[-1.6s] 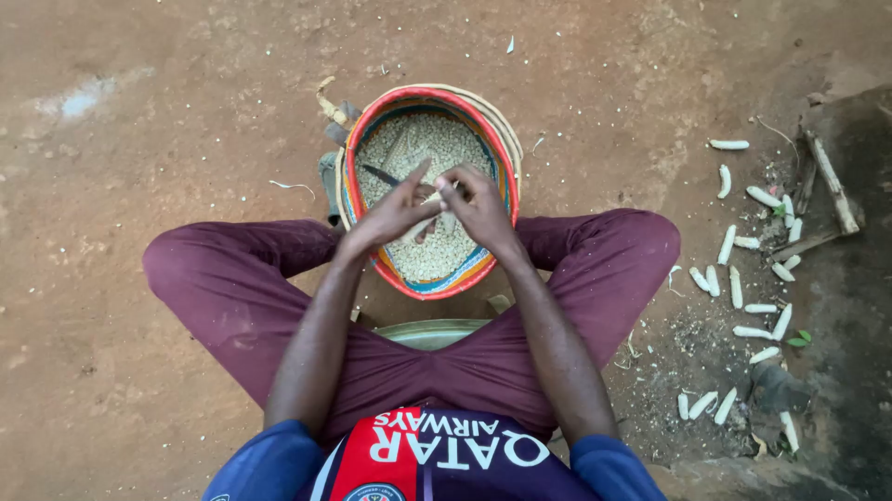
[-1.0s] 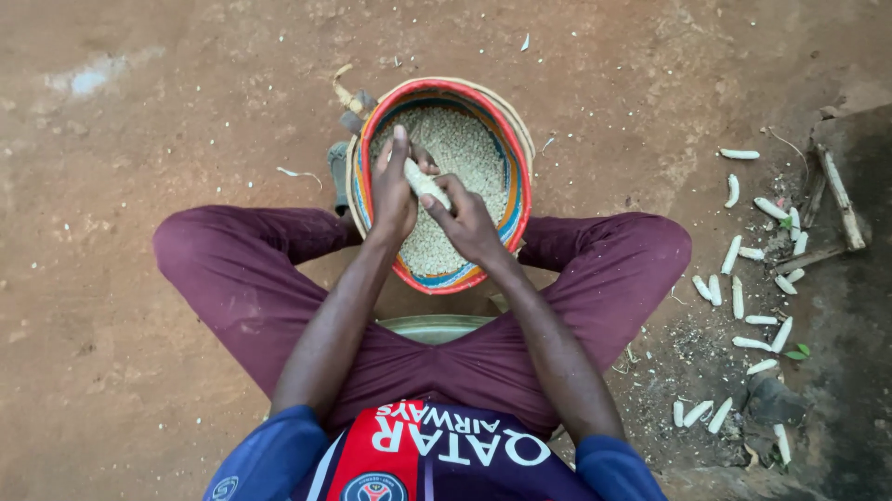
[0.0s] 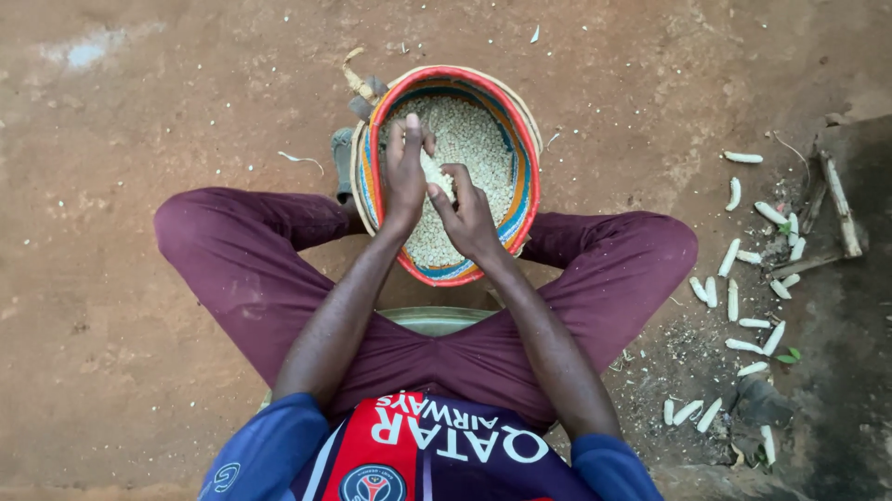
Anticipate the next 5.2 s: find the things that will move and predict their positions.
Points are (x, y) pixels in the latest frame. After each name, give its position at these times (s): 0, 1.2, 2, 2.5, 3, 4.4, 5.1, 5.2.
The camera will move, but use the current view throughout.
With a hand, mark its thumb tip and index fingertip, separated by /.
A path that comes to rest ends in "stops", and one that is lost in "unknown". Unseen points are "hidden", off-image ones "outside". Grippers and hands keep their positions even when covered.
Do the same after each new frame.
small white corn cob: (436, 177) (427, 197) (429, 183) (540, 230) (671, 335) hidden hidden hidden
long ear of white corn: hidden hidden hidden hidden (456, 179) (429, 151) stops
small knife: (400, 159) (400, 159) (400, 159) (400, 159) hidden hidden (477, 196) (473, 192)
left hand: (410, 117)/(426, 140) (402, 123)/(414, 166) (416, 124)/(431, 136) (467, 180)/(473, 150) (454, 194)/(459, 164) (435, 135)/(430, 114) (433, 128)/(436, 126) (440, 132)/(437, 133)
right hand: (432, 188)/(439, 176) (432, 184)/(424, 191) (430, 202)/(435, 183) (552, 243)/(542, 229) (680, 356)/(683, 336) (429, 205)/(431, 203) (475, 203)/(481, 215) (478, 205)/(479, 221)

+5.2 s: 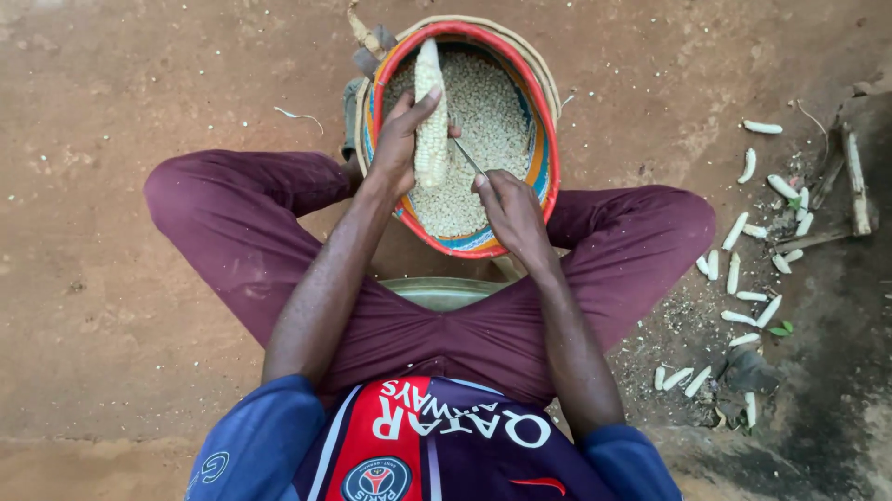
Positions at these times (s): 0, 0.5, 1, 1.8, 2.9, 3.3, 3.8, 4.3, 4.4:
long ear of white corn: (431, 114) (431, 121) (423, 118) (431, 112) (448, 130) (431, 129) stops
small knife: (474, 164) (465, 195) (446, 202) (459, 174) (463, 178) (455, 160) (457, 180) (456, 164) (466, 157)
left hand: (439, 94)/(435, 95) (427, 87)/(443, 100) (420, 82)/(438, 104) (461, 102)/(447, 101) (469, 114)/(472, 140) (454, 110)/(462, 122) (451, 110)/(455, 130) (447, 115)/(447, 126) (444, 108)/(453, 124)
right hand: (479, 178)/(478, 195) (466, 209)/(460, 227) (447, 219)/(456, 233) (454, 192)/(461, 186) (458, 187)/(464, 206) (455, 177)/(456, 178) (455, 187)/(460, 203) (460, 184)/(464, 170) (467, 177)/(467, 178)

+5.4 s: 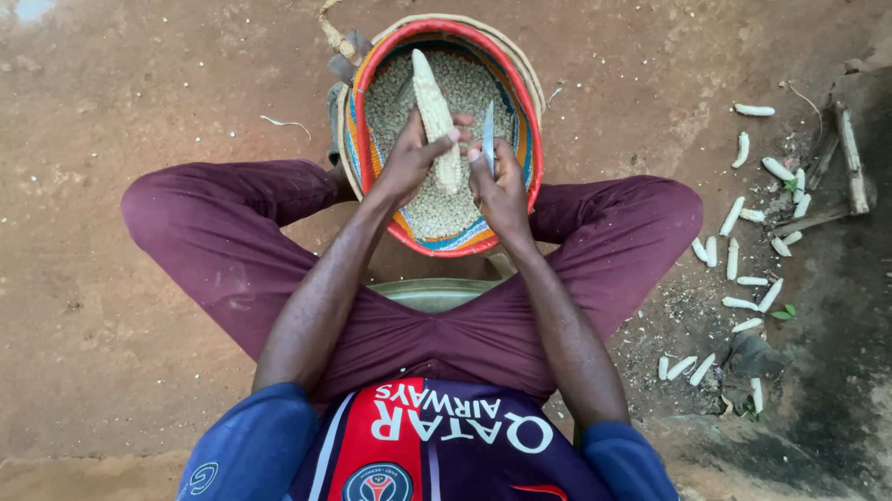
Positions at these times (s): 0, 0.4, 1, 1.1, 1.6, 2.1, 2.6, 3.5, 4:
long ear of white corn: (436, 121) (421, 122) (403, 123) (405, 120) (413, 124) (406, 124) (411, 127) (420, 122) (427, 125)
small knife: (488, 145) (452, 151) (422, 165) (422, 162) (418, 186) (412, 176) (415, 180) (445, 168) (492, 179)
left hand: (457, 133)/(444, 98) (429, 113)/(434, 98) (421, 102)/(423, 125) (431, 107)/(427, 125) (417, 100)/(430, 119) (406, 90)/(424, 115) (404, 93)/(419, 113) (425, 94)/(429, 105) (433, 108)/(441, 106)
right hand: (473, 152)/(468, 153) (456, 175)/(448, 188) (420, 187)/(426, 185) (420, 177)/(416, 188) (430, 204)/(431, 201) (416, 193)/(418, 185) (427, 206)/(429, 207) (448, 187)/(453, 203) (490, 198)/(492, 178)

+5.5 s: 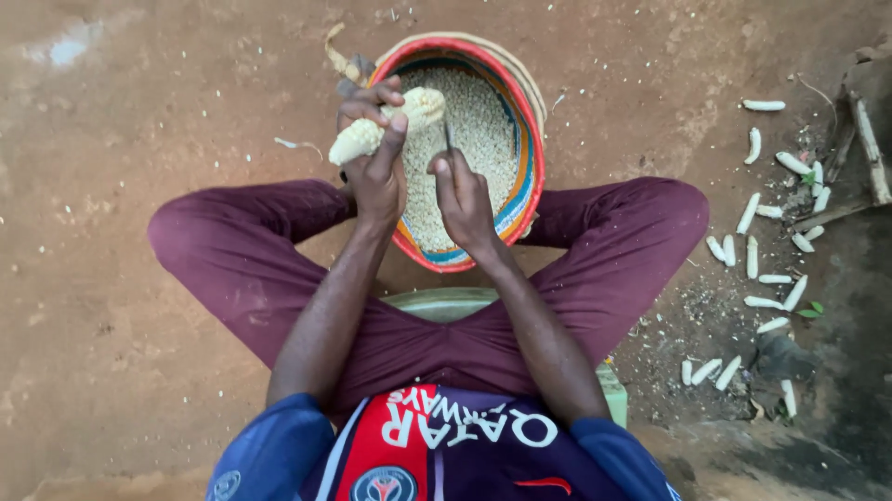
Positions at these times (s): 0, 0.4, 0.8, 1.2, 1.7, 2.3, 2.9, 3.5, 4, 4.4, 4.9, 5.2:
long ear of white corn: (387, 125) (390, 123) (394, 126) (392, 125) (392, 111) (371, 118) (374, 117) (427, 132) (445, 185) (437, 183) (433, 186) (434, 178)
small knife: (447, 142) (463, 136) (451, 142) (490, 135) (467, 153) (453, 145) (469, 135) (452, 142) stops
left hand: (401, 119)/(384, 123) (404, 119)/(387, 123) (406, 115)/(389, 121) (401, 110)/(377, 98) (403, 106)/(398, 84) (398, 108)/(374, 96) (397, 105)/(377, 96) (403, 126)/(402, 84) (463, 202)/(452, 172) (465, 186)/(451, 168) (455, 201)/(447, 188) (460, 193)/(444, 192)
right hand: (440, 163)/(430, 171) (449, 164)/(437, 175) (444, 170)/(431, 168) (472, 161)/(457, 155) (453, 168)/(445, 153) (454, 174)/(441, 159) (464, 167)/(449, 166) (475, 172)/(473, 130) (476, 184)/(472, 160) (469, 173)/(461, 148) (462, 186)/(456, 150) (447, 174)/(459, 150)

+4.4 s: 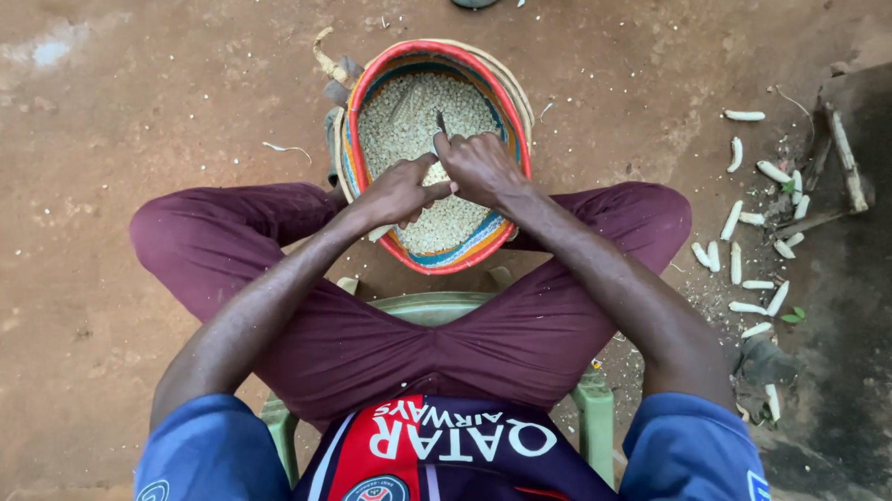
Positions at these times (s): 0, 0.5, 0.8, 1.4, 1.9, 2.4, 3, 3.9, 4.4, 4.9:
long ear of white corn: (425, 185) (421, 189) (422, 181) (438, 168) (404, 157) (421, 172) (410, 157) (397, 158) (395, 166) (399, 173)
small knife: (442, 124) (442, 124) (442, 124) (442, 124) (442, 124) (442, 124) (442, 124) (444, 167) (425, 183) (415, 188)
short chunk of white corn: hidden hidden hidden hidden (465, 135) outside hidden hidden hidden hidden
left hand: (453, 187)/(439, 170) (443, 203)/(435, 191) (448, 195)/(433, 194) (452, 179)/(441, 171) (431, 133)/(415, 116) (420, 138)/(431, 130) (399, 125)/(410, 106) (394, 120)/(395, 114) (375, 108)/(402, 130) (410, 132)/(416, 148)
right hand: (457, 175)/(449, 150) (450, 189)/(444, 153) (435, 178)/(447, 153) (470, 146)/(467, 149) (459, 159)/(459, 124) outside/(558, 4) (440, 127)/(456, 139) (469, 193)/(464, 158) (439, 208)/(441, 206) (422, 210)/(427, 221)

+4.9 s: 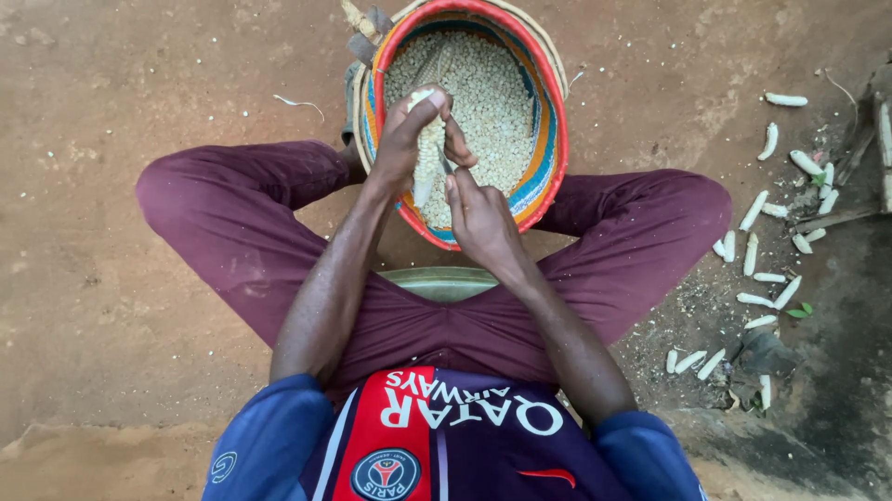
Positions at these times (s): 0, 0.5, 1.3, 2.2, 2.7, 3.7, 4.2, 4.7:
long ear of white corn: (428, 145) (428, 140) (436, 141) (457, 163) (464, 164) (463, 169) (459, 167) (460, 175)
small knife: (447, 164) (450, 143) hidden hidden hidden hidden hidden hidden
left hand: (443, 100)/(448, 118) (433, 85)/(442, 104) (424, 98)/(451, 97) (450, 118)/(468, 110) (450, 118)/(464, 113) (460, 100)/(472, 123) (458, 94)/(483, 123) (455, 98)/(480, 124)
right hand: (448, 184)/(451, 196) (452, 154)/(446, 183) (455, 147)/(454, 129) (463, 135)/(447, 115) (473, 129)/(449, 123) (481, 119)/(442, 122) (467, 137)/(446, 138) (457, 144)/(443, 140)

